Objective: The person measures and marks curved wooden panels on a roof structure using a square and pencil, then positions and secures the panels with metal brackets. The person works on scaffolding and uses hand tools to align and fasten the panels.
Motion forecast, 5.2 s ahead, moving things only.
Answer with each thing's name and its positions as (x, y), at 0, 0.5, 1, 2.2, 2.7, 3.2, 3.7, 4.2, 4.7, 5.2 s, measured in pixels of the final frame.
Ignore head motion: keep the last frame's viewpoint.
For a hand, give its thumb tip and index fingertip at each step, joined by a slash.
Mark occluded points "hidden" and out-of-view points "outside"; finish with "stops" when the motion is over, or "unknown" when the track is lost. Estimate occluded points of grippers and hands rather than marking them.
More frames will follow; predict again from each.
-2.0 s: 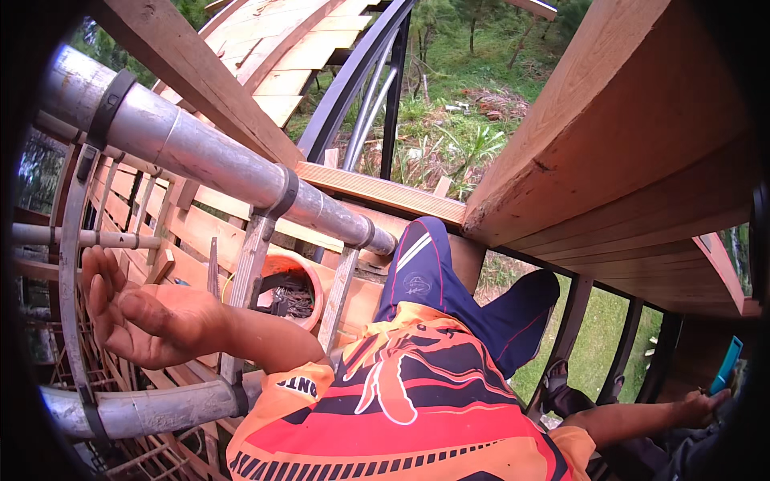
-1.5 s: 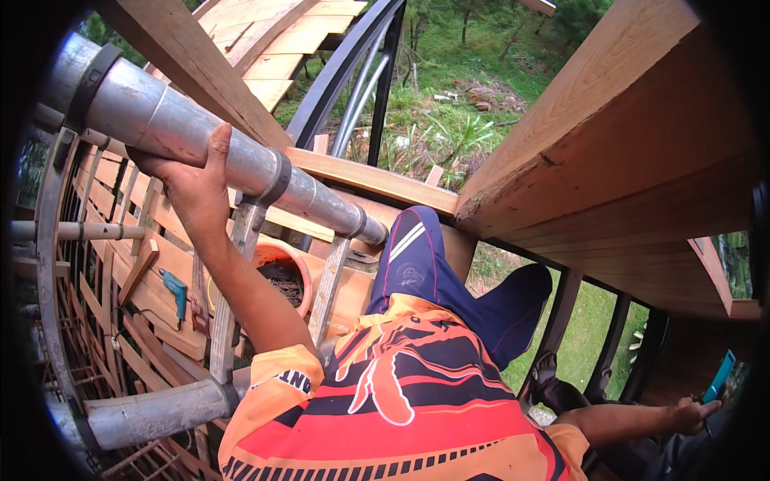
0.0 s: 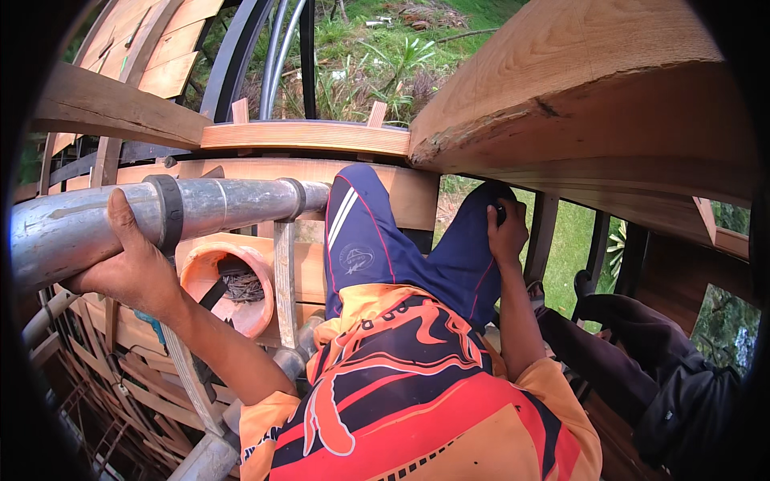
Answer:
steel try square with turquoise handle: hidden hidden hidden (658, 274) (551, 235) (538, 222) stops
left hand: (123, 185)/(67, 247) (117, 176)/(68, 232) (167, 108)/(77, 183) (119, 187)/(68, 242) (107, 187)/(61, 237) (103, 178)/(56, 236) (100, 180)/(58, 234) stops
right hand: (495, 205)/(504, 199) (492, 200)/(501, 197) (519, 222)/(524, 217) (667, 284)/(670, 264) (512, 244)/(507, 233) (503, 232)/(498, 223) stops

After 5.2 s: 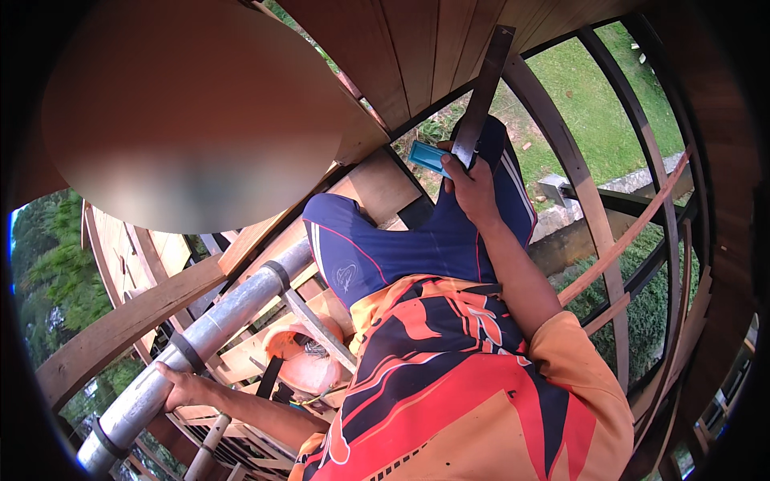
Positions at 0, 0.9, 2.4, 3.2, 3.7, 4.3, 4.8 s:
steel try square with turquoise handle: (476, 111) (478, 106) (282, 323) (264, 321) (303, 273) (337, 206) (384, 207)
black marking pen: hidden hidden (341, 320) (318, 332) (377, 307) (351, 231) (365, 210)
left hand: (156, 357)/(158, 393) (158, 356)/(161, 393) (162, 359)/(165, 383) (160, 363)/(162, 384) (230, 308)/(232, 268) (333, 186)/(355, 192) (364, 191)/(380, 198)
right hand: (445, 156)/(440, 151) (447, 151)/(444, 145) (350, 291)/(341, 280) (335, 311)/(331, 298) (380, 301)/(357, 282) (356, 245)/(351, 242) (367, 222)/(367, 214)

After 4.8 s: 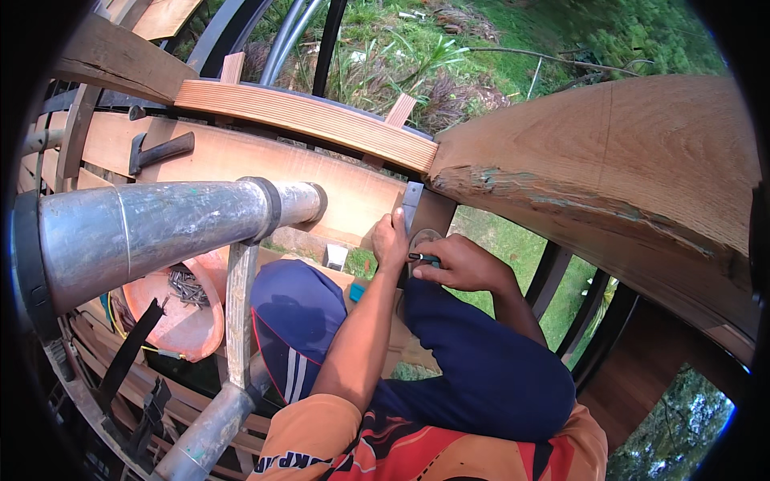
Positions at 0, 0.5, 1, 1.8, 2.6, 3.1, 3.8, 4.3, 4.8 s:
steel try square with turquoise handle: (395, 240) (381, 243) (381, 242) (392, 240) (397, 243) (398, 250) (420, 275) (442, 274) (441, 258)
black marking pen: (423, 257) (425, 240) (434, 234) (435, 238) (427, 239) (429, 245) (437, 280) (452, 272) (452, 250)
left hand: (400, 210)/(397, 227) (401, 210)/(391, 217) (396, 206)/(389, 218) (399, 212)/(393, 214) (416, 219)/(401, 192) (417, 232)/(399, 207) (441, 246)/(431, 250) (386, 218)/(382, 185) unknown
right hand: (417, 274)/(415, 258) (422, 250)/(423, 242) (428, 242)/(427, 235) (428, 245)/(428, 237) (424, 247)/(424, 241) (423, 251)/(423, 243) (425, 280)/(417, 284) (446, 272)/(439, 270) (445, 248)/(440, 251)

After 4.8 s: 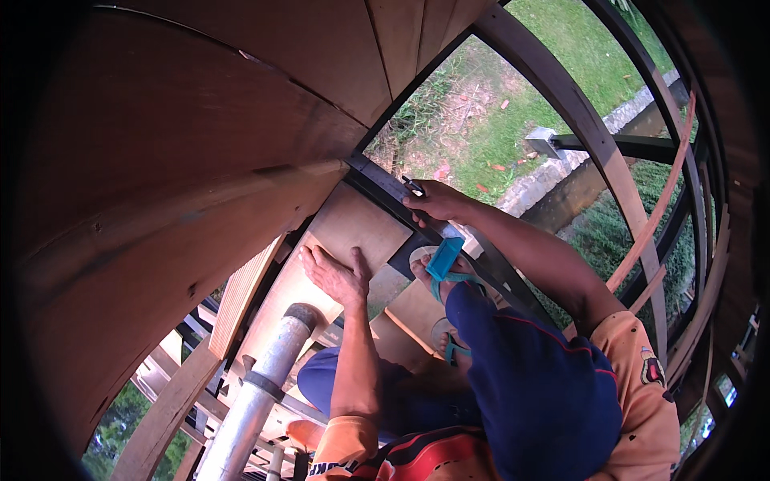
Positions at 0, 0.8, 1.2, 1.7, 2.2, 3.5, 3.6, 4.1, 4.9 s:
steel try square with turquoise handle: (415, 207) (410, 209) (410, 212) (416, 247) (371, 259) (376, 257) (376, 258) (395, 233) (402, 235)
black marking pen: (413, 188) (410, 191) (409, 193) (385, 216) (363, 238) (382, 245) (380, 245) (400, 225) (407, 230)
wide pale wooden plank: (295, 295) (295, 295) (295, 295) (295, 295) (295, 295) (295, 295) (295, 295) (290, 314) (293, 327)
right hand: (402, 200)/(408, 202) (400, 205)/(402, 205) (399, 205)/(400, 209) (408, 233)/(397, 261) (349, 249)/(352, 258) (379, 263)/(387, 247) (377, 264)/(386, 249) (392, 244)/(406, 240) (395, 250)/(417, 240)

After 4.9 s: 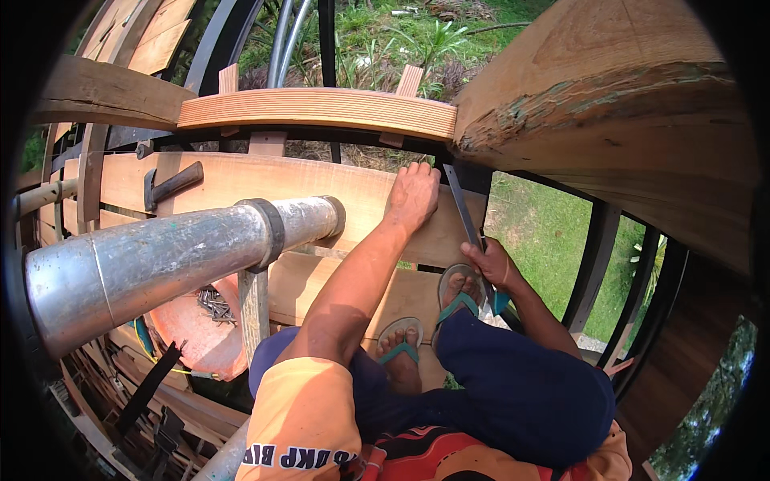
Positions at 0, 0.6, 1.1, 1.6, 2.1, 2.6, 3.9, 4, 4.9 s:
steel try square with turquoise handle: (475, 243) (423, 235) (439, 232) (439, 230) (432, 236) (429, 239) (439, 230) (440, 231) (496, 242)
black marking pen: (484, 244) (434, 237) (448, 235) (446, 233) (439, 230) (437, 225) (455, 232) (450, 230) (494, 248)
left hand: (435, 185)/(432, 180) (447, 173)/(428, 170) (452, 169)/(436, 171) (452, 167)/(437, 172) (452, 163)/(440, 176) (455, 161)/(442, 178) (453, 163)/(453, 172) (453, 163)/(449, 174) (448, 182)/(429, 193)
right hand: (464, 245)/(472, 255) (416, 239)/(423, 241) (435, 239)/(446, 242) (431, 235)/(441, 238) (431, 232)/(434, 232) (427, 228)/(430, 223) (430, 243)/(435, 242) (435, 239)/(438, 234) (491, 254)/(491, 227)

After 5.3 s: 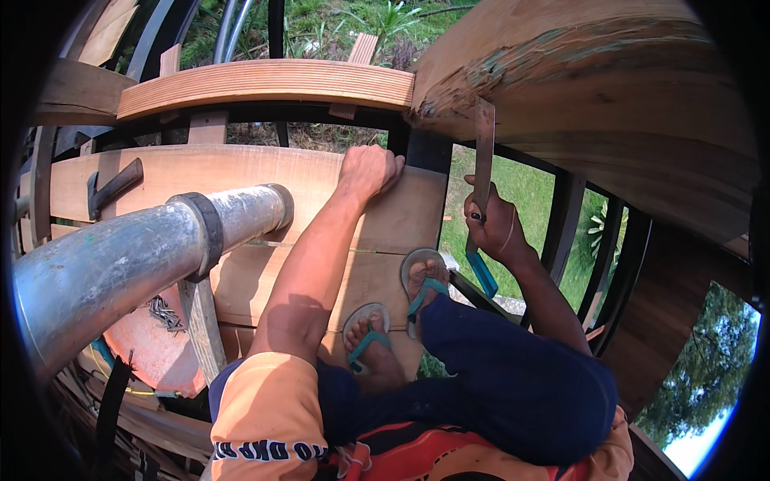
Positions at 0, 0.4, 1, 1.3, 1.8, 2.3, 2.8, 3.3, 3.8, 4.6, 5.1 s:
steel try square with turquoise handle: (479, 198) (494, 197) (401, 138) stops
black marking pen: (476, 218) (479, 214) (388, 149) (390, 149) (402, 146) (415, 143) (403, 140) (409, 137) stops
left hand: (403, 157)/(381, 170) (387, 150)/(385, 151) (353, 163)/(357, 132) (379, 157)/(379, 130) (397, 118)/(404, 135) (395, 138)/(393, 141) (386, 166)/(385, 166) (391, 158)/(389, 165) stops
right hand: (471, 212)/(469, 184) (444, 181)/(446, 168) (380, 143)/(377, 134) (384, 150)/(385, 140) (385, 158)/(394, 153) (399, 140)/(398, 137) (393, 144)/(412, 158) (398, 141)/(412, 155) (396, 144)/(411, 157) (396, 138)/(400, 153) (399, 136)/(401, 142)

